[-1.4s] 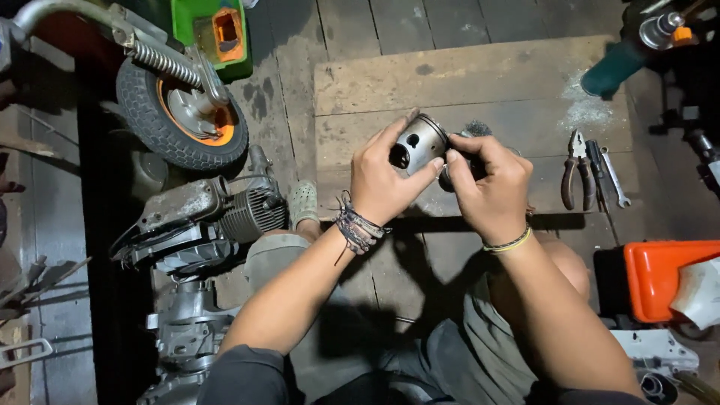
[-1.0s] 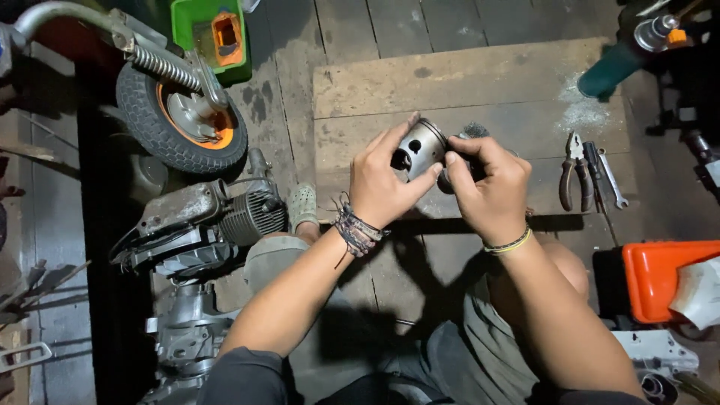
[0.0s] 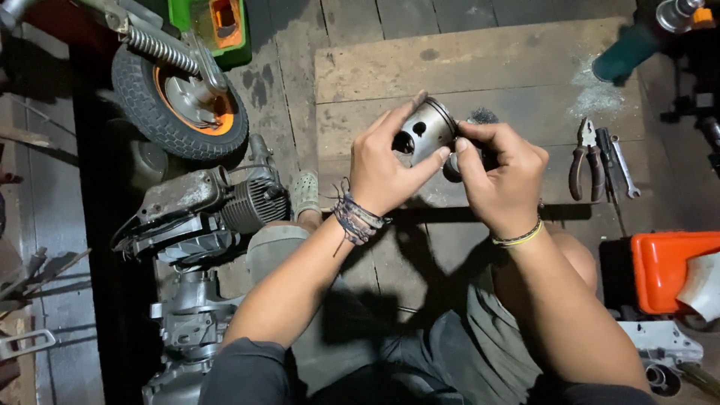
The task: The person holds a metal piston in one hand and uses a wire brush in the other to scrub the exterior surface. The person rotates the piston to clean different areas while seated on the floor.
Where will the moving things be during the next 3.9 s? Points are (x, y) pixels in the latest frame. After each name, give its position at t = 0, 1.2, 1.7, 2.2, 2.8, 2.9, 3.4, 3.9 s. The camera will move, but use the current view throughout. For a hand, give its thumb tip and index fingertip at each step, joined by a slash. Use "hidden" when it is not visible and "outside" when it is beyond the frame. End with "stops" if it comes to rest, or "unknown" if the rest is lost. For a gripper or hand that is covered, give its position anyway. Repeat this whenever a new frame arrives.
metal piston: (424, 132) (421, 123) (395, 113) (432, 136) (433, 125) (430, 122) (404, 128) (387, 134)
red-handled wire brush: (492, 121) hidden (498, 154) (492, 153) (502, 157) (499, 157) (504, 146) (504, 146)
left hand: (445, 149)/(424, 95) (440, 138)/(418, 90) (410, 121)/(392, 89) (448, 148)/(432, 115) (449, 138)/(431, 104) (448, 135)/(431, 97) (422, 148)/(409, 95) (403, 151)/(383, 95)
right hand: (467, 137)/(463, 129) (491, 118)/(492, 108) (512, 150)/(519, 150) (492, 163)/(493, 145) (518, 174)/(518, 166) (507, 171)/(512, 169) (498, 163)/(502, 163) (493, 159)/(499, 160)

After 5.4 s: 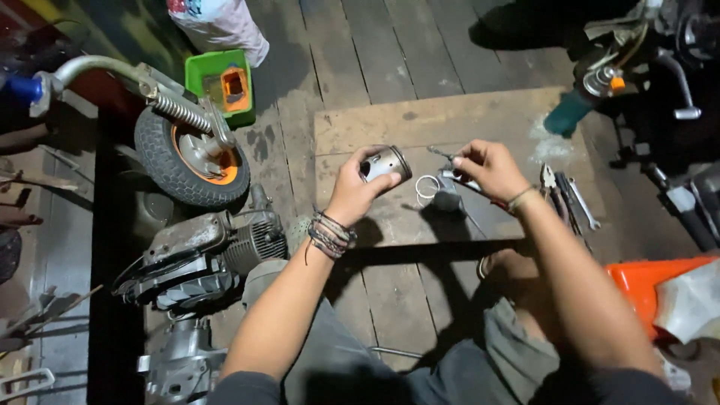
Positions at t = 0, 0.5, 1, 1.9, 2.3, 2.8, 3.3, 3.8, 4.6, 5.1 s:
metal piston: (385, 168) (398, 167) (392, 179) (399, 195) (398, 197) (405, 201) (401, 196) (406, 203) (397, 182) (399, 192)
small thin wire brush: (447, 155) (449, 158) (432, 185) (431, 198) (435, 188) (441, 175) (442, 174) (443, 173) (434, 189) (429, 193)
left hand: (398, 176)/(384, 147) (397, 147)/(397, 146) (386, 157)/(396, 160) (395, 175)/(400, 179) (393, 175)/(402, 180) (402, 181)/(408, 184) (398, 177)/(404, 179) (403, 183)/(413, 186) (391, 164)/(395, 165) (394, 172)/(396, 185)
right hand: (455, 162)/(457, 159) (453, 153)/(460, 162) (434, 182)/(436, 183) (428, 192)/(442, 196) (440, 180)/(452, 186) (440, 174)/(452, 176) (437, 199)/(443, 201) (447, 173)/(455, 170) (437, 185)/(445, 187) (442, 163)/(460, 173)

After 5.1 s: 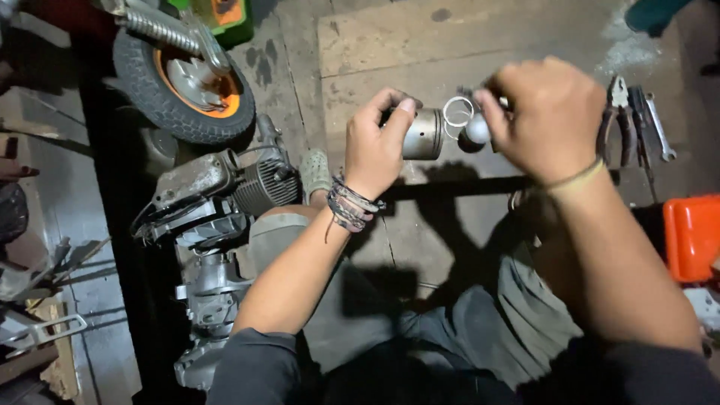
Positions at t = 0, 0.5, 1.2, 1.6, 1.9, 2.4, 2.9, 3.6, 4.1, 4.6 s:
metal piston: (415, 133) (414, 129) (415, 127) (428, 146) (420, 135) (419, 134) (426, 144) (423, 139) (424, 136) (427, 134)
small thin wire brush: (455, 132) (448, 138) (471, 128) (469, 124) (468, 122) (465, 118) (492, 93) (477, 123) (488, 99) (490, 85)
left hand: (408, 106)/(410, 122) (407, 102)/(410, 111) (408, 99)/(411, 110) (425, 114)/(424, 123) (418, 108)/(415, 116) (414, 105)/(415, 118) (423, 118)/(425, 124) (420, 114)/(420, 120) (423, 109)/(427, 109) (422, 106)/(433, 109)
right hand: (476, 87)/(500, 100) (445, 139)/(462, 137) (474, 121)/(482, 123) (475, 130)/(489, 130) (465, 133)/(480, 132) (470, 120)/(472, 119) (498, 92)/(520, 89) (478, 124)/(481, 120) (494, 103)/(503, 94) (496, 89)/(517, 84)

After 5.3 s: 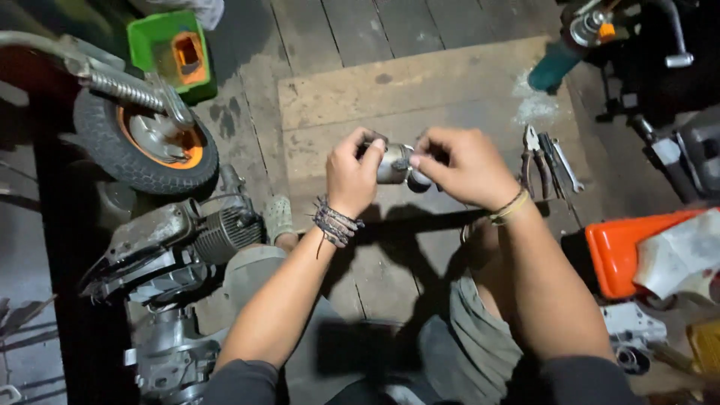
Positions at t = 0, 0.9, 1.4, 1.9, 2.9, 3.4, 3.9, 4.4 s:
metal piston: (387, 163) (377, 163) (358, 161) (352, 156) (359, 160) stops
small thin wire brush: (409, 161) (425, 145) (393, 161) (413, 142) (419, 122) (393, 154) (408, 143) (383, 159)
left hand: (378, 142)/(385, 144) (371, 142)/(377, 141) (351, 143)/(355, 140) (342, 138)/(346, 135) (347, 142)/(357, 141) (354, 146)/(352, 141) (341, 145)/(349, 136) (343, 142)/(354, 138)
right hand: (418, 159)/(421, 155) (431, 148)/(433, 146) (401, 159)/(403, 155) (416, 140)/(420, 140) (426, 121)/(433, 125) (397, 153)/(399, 149) (412, 143)/(414, 144) (386, 153)/(395, 161)

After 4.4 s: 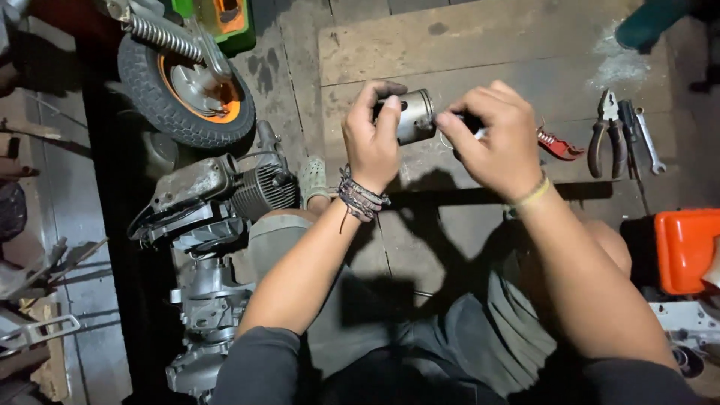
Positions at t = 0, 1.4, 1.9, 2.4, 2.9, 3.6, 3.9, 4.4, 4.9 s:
metal piston: (407, 117) (414, 137) (418, 135) (412, 136) (410, 142) (417, 143) (417, 140) (417, 130) (422, 126)
left hand: (391, 98)/(403, 94) (401, 118)/(417, 109) (403, 117)/(421, 109) (396, 117)/(415, 109) (394, 123)/(413, 115) (397, 126)/(415, 118) (400, 119)/(418, 115) (396, 107)/(417, 103) (396, 101)/(422, 99)
right hand: (439, 113)/(448, 124) (468, 92)/(488, 115) (471, 102)/(490, 124) (472, 102)/(496, 128) (507, 69)/(532, 98) (456, 118)/(481, 141) (466, 98)/(487, 124) (488, 75)/(508, 111) (505, 52)/(524, 83)

